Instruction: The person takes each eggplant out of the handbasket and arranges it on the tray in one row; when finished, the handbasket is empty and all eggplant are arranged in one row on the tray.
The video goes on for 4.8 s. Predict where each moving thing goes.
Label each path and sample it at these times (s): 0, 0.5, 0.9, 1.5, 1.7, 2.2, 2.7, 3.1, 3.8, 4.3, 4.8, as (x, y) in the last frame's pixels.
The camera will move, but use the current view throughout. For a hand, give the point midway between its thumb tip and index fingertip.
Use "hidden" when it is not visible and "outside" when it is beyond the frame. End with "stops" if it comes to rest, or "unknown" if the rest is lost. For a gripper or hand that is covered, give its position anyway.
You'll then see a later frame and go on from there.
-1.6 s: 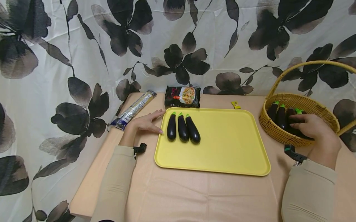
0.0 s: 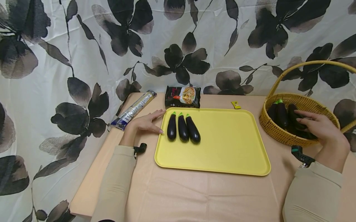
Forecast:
long eggplant with purple stem: (294, 117) (290, 113) (295, 108) (285, 107) (275, 104) (250, 106) (228, 112) (219, 118) (211, 125) (205, 128) (204, 130)
right hand: (301, 113) (301, 108) (305, 105) (296, 107) (287, 105) (259, 106) (235, 112) (224, 117) (212, 128) (205, 133) (203, 131)

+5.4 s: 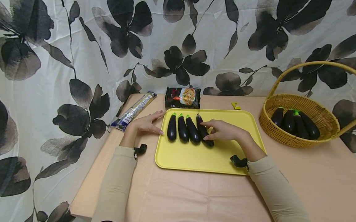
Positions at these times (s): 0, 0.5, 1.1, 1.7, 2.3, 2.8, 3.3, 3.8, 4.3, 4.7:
right hand: (202, 132) (201, 131) (202, 127) (230, 105) (262, 97) (275, 99) (278, 106) (276, 110) (275, 111) (273, 112)

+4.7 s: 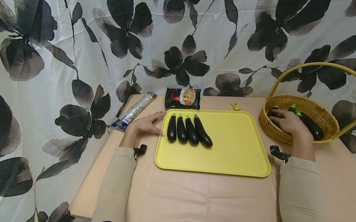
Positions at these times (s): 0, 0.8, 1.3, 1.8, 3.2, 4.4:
dark eggplant with green stem: (273, 115) (273, 113) (274, 110) (280, 107) (255, 107) (222, 117)
right hand: (273, 112) (274, 109) (276, 106) (281, 102) (256, 107) (220, 118)

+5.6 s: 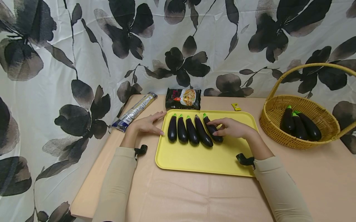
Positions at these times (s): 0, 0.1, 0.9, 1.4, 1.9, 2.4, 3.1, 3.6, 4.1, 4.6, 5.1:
dark eggplant with green stem: (287, 121) (287, 121) (287, 121) (287, 121) (287, 121) (287, 121) (287, 121) (287, 121) (287, 121) (284, 123) (277, 116)
right hand: (210, 129) (209, 130) (209, 130) (209, 131) (212, 126) (235, 106) (264, 99) (277, 103) (283, 108) (287, 113) (279, 114)

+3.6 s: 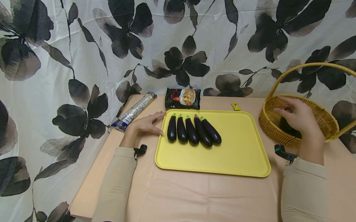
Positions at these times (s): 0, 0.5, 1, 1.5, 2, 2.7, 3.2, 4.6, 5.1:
dark eggplant with green stem: (285, 125) (285, 125) (284, 121) (277, 115) (278, 113) (283, 106) (283, 104) (247, 107) (233, 114)
right hand: (277, 102) (283, 108) (286, 112) (279, 114) (278, 114) (281, 107) (282, 106) (245, 111) (231, 118)

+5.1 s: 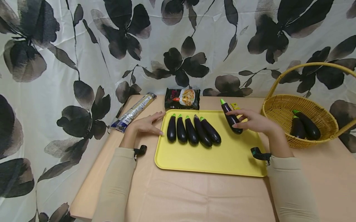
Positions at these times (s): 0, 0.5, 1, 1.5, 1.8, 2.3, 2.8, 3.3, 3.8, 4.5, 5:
dark eggplant with green stem: (232, 118) (224, 127) (222, 129) stops
right hand: (230, 121) (221, 129) (219, 130) (219, 129) (218, 129) (231, 111) (264, 101) (285, 104) (295, 114) (296, 122) (286, 123)

